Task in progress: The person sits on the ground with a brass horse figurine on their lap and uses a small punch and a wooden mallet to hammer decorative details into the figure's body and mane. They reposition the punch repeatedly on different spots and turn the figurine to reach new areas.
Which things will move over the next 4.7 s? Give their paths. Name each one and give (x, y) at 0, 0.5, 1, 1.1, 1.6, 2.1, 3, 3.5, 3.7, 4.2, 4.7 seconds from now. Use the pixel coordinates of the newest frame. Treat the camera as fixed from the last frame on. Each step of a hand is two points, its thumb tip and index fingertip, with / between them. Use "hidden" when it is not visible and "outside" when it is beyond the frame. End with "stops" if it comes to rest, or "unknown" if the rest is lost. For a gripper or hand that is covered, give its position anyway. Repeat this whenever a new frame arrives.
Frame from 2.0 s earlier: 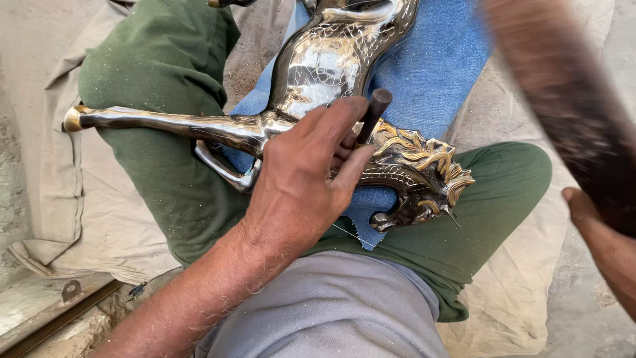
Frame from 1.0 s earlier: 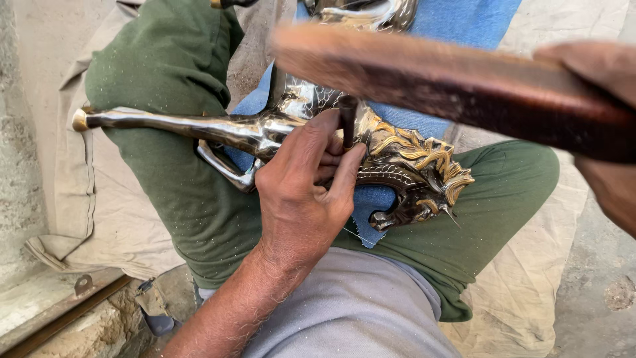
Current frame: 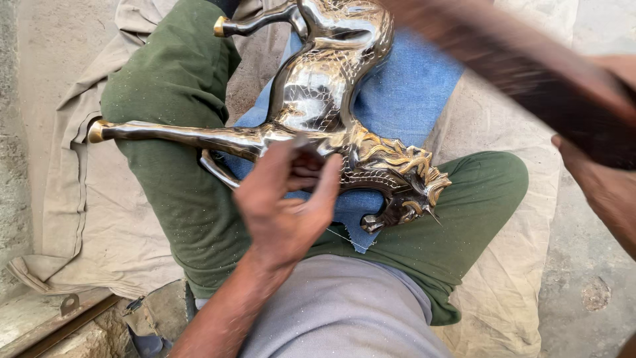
brass horse figurine: (316, 92) (316, 92) (316, 92) (316, 92) (317, 91) (308, 88) (323, 102) (335, 128) (328, 128) (330, 131) (320, 128)
small metal punch: (306, 149) (213, 137) (184, 140) (167, 135) (218, 81) (209, 60) (195, 28) (193, 56) (191, 66) (204, 80) (195, 68)
wooden mallet stick: (527, 75) (499, 256) hidden hidden hidden hidden hidden hidden hidden hidden hidden
blue denim cloth: (407, 89) (407, 89) (407, 89) (407, 89) (407, 89) (407, 89) (407, 89) (407, 89) (364, 16) outside (374, 52)
left hand: (333, 156)/(312, 143) (250, 146)/(228, 130) (223, 148)/(199, 129) (210, 143)/(184, 125) (210, 99)/(198, 81) (264, 202)/(259, 189) (200, 48)/(209, 56) (200, 67)/(210, 76) (200, 78)/(209, 85) (212, 95)/(220, 96) (202, 84)/(210, 85)
right hand: (539, 134)/(554, 123) (473, 262)/(484, 254) (500, 241)/(526, 228) (493, 230)/(521, 214) (441, 179)/(456, 164) (497, 70)/(514, 53) outside/(512, 5) outside outside outside outside

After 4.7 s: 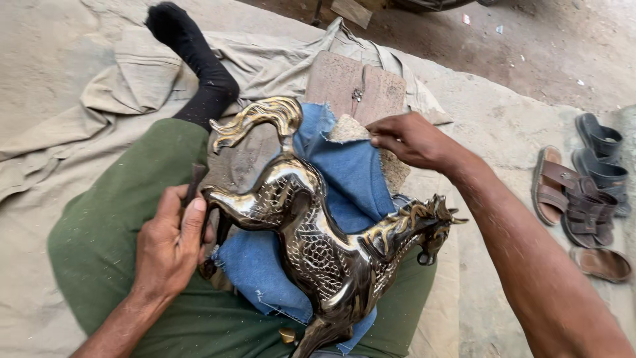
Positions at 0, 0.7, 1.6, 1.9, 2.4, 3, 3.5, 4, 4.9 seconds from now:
brass horse figurine: (316, 254) (329, 258) (332, 270) (333, 258) (343, 253) (330, 228) (329, 230) (335, 212) (335, 212)
small metal punch: (195, 186) (223, 185) (212, 162) (211, 145) (197, 183) (224, 174) (230, 184) (302, 218) (394, 228)
wooden mallet stick: hidden hidden hidden hidden hidden hidden hidden (404, 324) (473, 295)
blue denim cloth: (348, 184) (383, 147) (349, 159) stops
left hand: (201, 203)/(204, 200) (225, 201)/(223, 194) (215, 181)/(216, 184) (213, 165)/(219, 171) (208, 200)/(216, 197) (222, 189)/(211, 182) (227, 201)/(217, 186) (304, 250)/(307, 217) (383, 254)/(391, 218)
right hand: (370, 143)/(367, 137) (481, 24)/(472, 38) (337, 315)/(357, 292) (370, 271)/(376, 272) (393, 294)/(399, 269) (358, 289)/(383, 260) (353, 315)/(371, 291) (413, 308)/(419, 295) (452, 309)/(469, 282)

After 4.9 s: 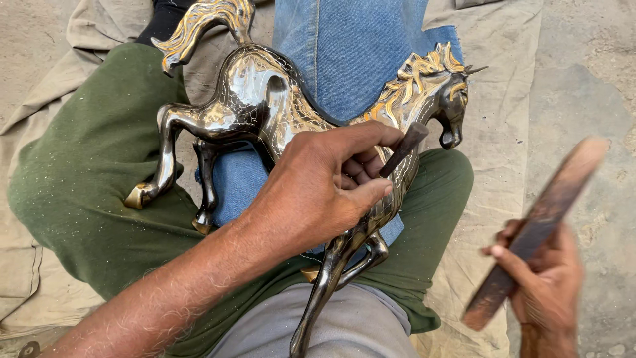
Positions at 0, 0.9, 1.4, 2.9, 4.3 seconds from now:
small metal punch: (401, 152) (407, 157) (418, 160) (450, 238) (368, 153)
wooden mallet stick: (537, 231) (545, 154) (580, 204) (538, 318) (495, 61)
left hand: (384, 186)/(398, 139) (390, 195)/(403, 143) (400, 197)/(420, 140) (437, 223)/(422, 229) (374, 188)/(358, 144)
right hand: (503, 246)/(534, 214) (499, 203)/(514, 165) (520, 208)/(545, 173) (441, 304)/(462, 300) (526, 137)/(519, 111)

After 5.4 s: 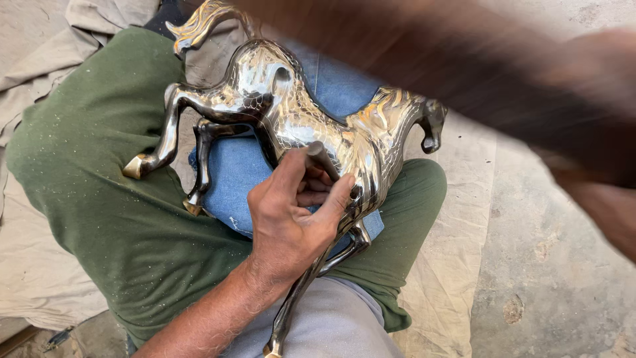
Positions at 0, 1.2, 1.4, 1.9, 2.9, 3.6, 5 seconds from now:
small metal punch: (325, 162) (362, 149) (383, 152) (406, 163) (422, 197) (411, 164) (409, 149)
wooden mallet stick: (457, 70) (448, 107) (459, 113) (501, 163) (489, 230) (516, 218) (513, 181)
left hand: (350, 182)/(329, 163) (364, 181)/(358, 141) (372, 181)/(377, 141) (385, 189)/(403, 151) (383, 207)/(436, 182) (377, 185)/(404, 156) (379, 170)/(412, 133)
right hand: (518, 151)/(515, 106) (489, 142)/(479, 98) (493, 171)/(498, 136) (495, 220)/(519, 177) (455, 250)/(477, 235) (474, 223)/(497, 193) (462, 206)/(474, 176)

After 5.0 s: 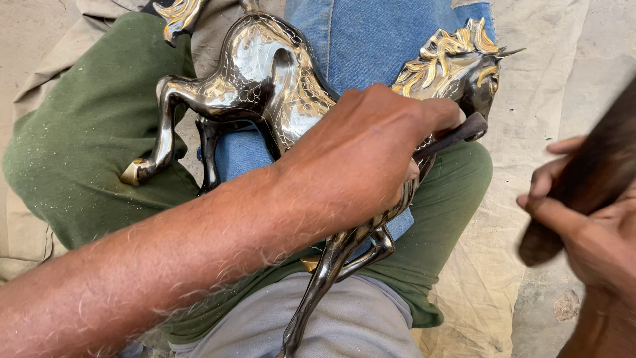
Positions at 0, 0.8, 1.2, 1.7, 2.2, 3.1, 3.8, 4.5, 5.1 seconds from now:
small metal punch: (449, 138) (446, 153) (420, 138) (405, 116) (396, 126) (440, 152) (432, 166) (456, 182) (450, 187)
wooden mallet stick: (591, 169) (563, 120) (627, 91) (599, 61) (548, 58) (554, 145) (580, 246) (613, 239) (597, 172)
left hand: (409, 166)/(454, 117) (412, 185)/(450, 133) (396, 169)/(421, 119) (399, 157)/(402, 107) (399, 165)/(397, 116) (412, 181)/(446, 128) (401, 202)/(429, 145) (407, 198)/(455, 167) (403, 192)/(449, 172)
right hand: (516, 199)/(536, 162) (518, 202)/(541, 168) (569, 186)/(586, 138) (564, 134)/(579, 95) (539, 123)/(536, 72) (554, 212)/(580, 174) (507, 269)/(556, 244) (526, 251)/(561, 210) (540, 253)/(563, 216)

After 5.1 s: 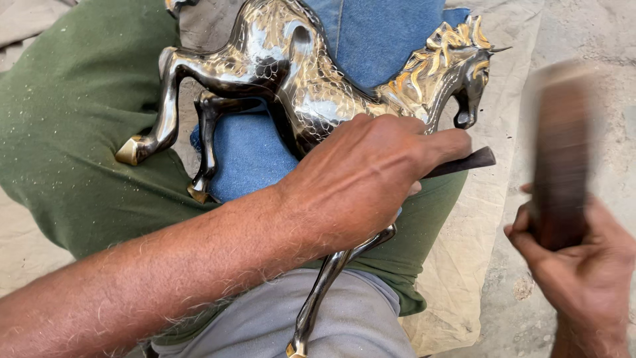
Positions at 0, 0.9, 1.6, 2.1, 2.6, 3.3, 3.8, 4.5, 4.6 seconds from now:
small metal punch: (459, 164) (422, 153) (311, 173) (412, 166) (465, 189) (454, 238) (457, 231) (440, 155) (438, 151)
wooden mallet stick: (561, 159) (504, 140) (538, 224) (470, 236) (543, 229) (498, 291) (475, 259) (576, 253) (520, 165)
left hand: (415, 171)/(458, 151) (402, 187)/(424, 140) (316, 208)/(314, 155) (388, 197)/(409, 153) (436, 182)/(483, 175) (447, 219)/(432, 222) (448, 214)/(438, 215) (405, 184)/(442, 143) (406, 184)/(438, 139)
right hand: (515, 232)/(535, 198) (522, 213)/(522, 183) (458, 238)/(480, 229) (409, 254)/(428, 251) (459, 260)/(482, 244) (415, 267)/(429, 270) (405, 268)/(420, 269) (522, 244)/(546, 251) (523, 250)/(548, 221)

